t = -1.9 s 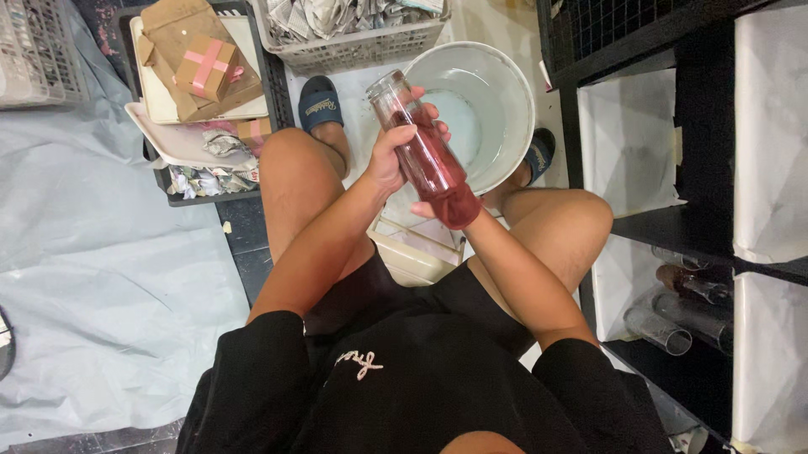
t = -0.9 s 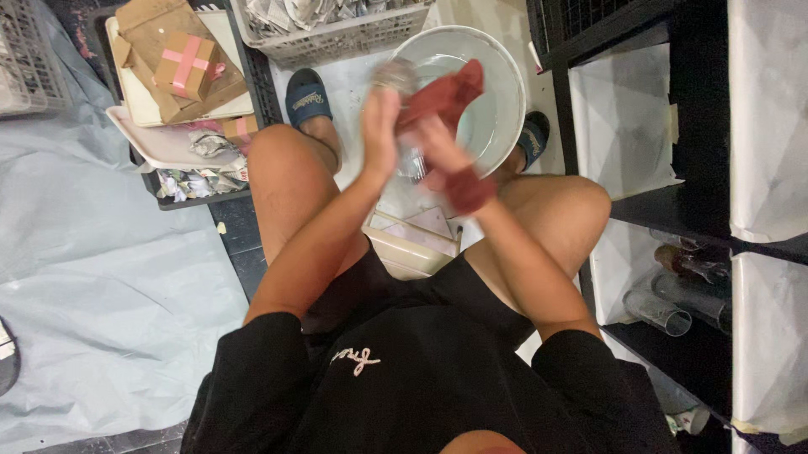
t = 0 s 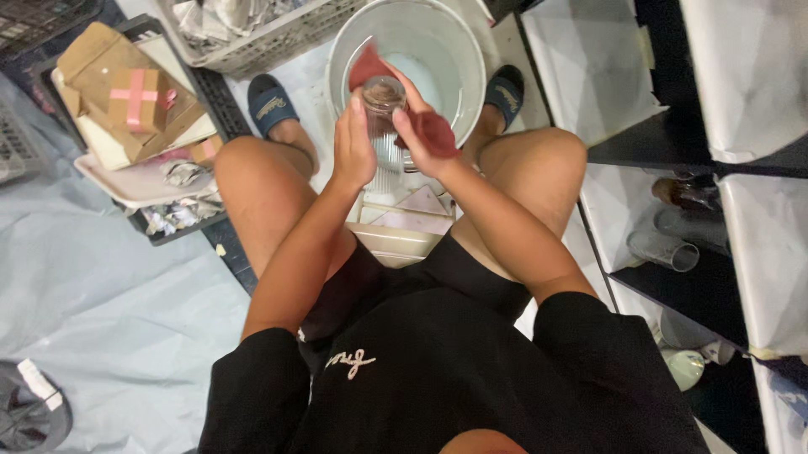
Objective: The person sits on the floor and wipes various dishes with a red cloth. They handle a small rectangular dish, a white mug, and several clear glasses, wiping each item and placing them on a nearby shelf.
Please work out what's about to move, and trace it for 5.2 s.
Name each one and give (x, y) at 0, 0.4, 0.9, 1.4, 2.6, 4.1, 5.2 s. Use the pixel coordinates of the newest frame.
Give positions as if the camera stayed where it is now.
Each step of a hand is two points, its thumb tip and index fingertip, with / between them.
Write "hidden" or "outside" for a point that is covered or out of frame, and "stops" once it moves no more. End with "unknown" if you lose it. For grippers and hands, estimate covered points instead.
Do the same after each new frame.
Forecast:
red cloth: (414, 116) (381, 141) (371, 132) (365, 138) (374, 108) (571, 269) (595, 291)
clear ribbed glass jar: (385, 122) (332, 113) (304, 106) (312, 118) (333, 109) (735, 76) outside
left hand: (351, 103)/(377, 90) (277, 89)/(328, 71) (257, 93)/(292, 63) (255, 108)/(310, 77) (294, 94)/(309, 80) (750, 90)/(783, 15) (783, 98)/outside
right hand: (393, 116)/(396, 66) (359, 175)/(369, 101) (389, 161)/(360, 144) (379, 161)/(361, 105) (360, 93)/(360, 77) (543, 252)/(565, 233) (549, 271)/(578, 278)

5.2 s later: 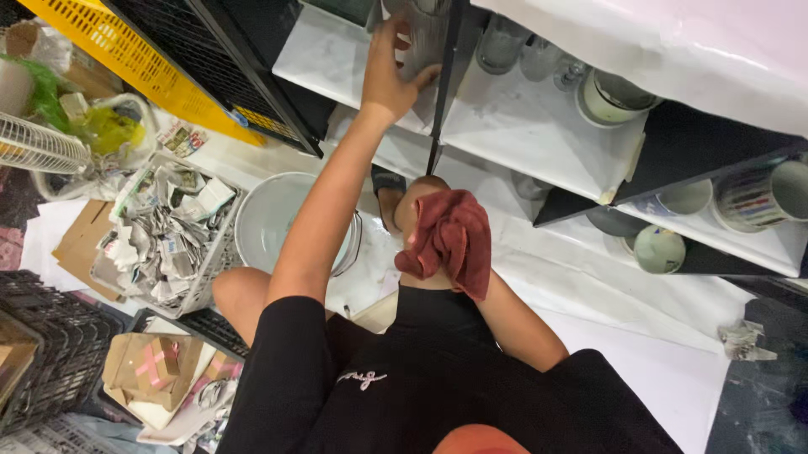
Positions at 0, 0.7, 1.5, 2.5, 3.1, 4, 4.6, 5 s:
red cloth: (448, 240) (470, 241) (475, 245) (397, 220) (304, 246) (340, 235) (311, 273) (295, 299)
clear ribbed glass jar: (425, 38) (372, 98) stops
tall curved beer glass: (502, 44) (494, 55) (484, 68) (309, 205) (270, 240) (267, 239) (245, 251) (256, 260)
left hand: (439, 74)/(405, 15) (495, 58)/(510, 12) (499, 72)/(479, 59) (267, 197)/(277, 206) (209, 233)/(240, 241) (207, 243)/(236, 253) (190, 242)/(215, 255) (204, 229)/(233, 248)
right hand: (411, 252)/(426, 240) (416, 235)/(427, 214) (477, 223)/(458, 215) (378, 211)/(376, 198) (311, 245)/(299, 233) (343, 250)/(345, 236) (311, 265)/(306, 248) (298, 305)/(277, 296)

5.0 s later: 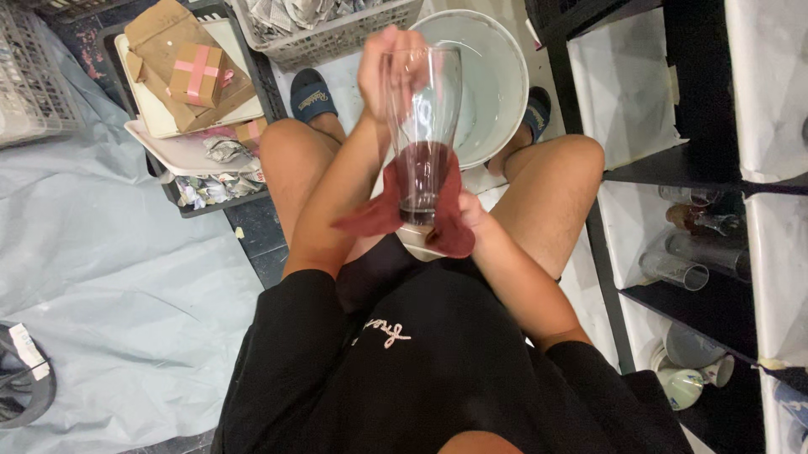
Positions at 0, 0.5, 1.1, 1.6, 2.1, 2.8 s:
red cloth: (417, 202) (476, 147) (615, 109) (489, 159) (472, 144) (423, 157)
tall curved beer glass: (423, 132) (474, 91) (459, 115) (461, 141) (437, 117) (396, 119)
left hand: (386, 28)/(390, 77) (448, 130)/(456, 57) (457, 137)/(446, 83) (444, 138)/(463, 104) (428, 103)/(433, 76) (395, 96)/(389, 81)
right hand: (421, 216)/(396, 176) (429, 166)/(477, 109) (564, 131)/(565, 104) (471, 196)/(449, 156) (455, 168)/(447, 116) (411, 185)/(393, 155)

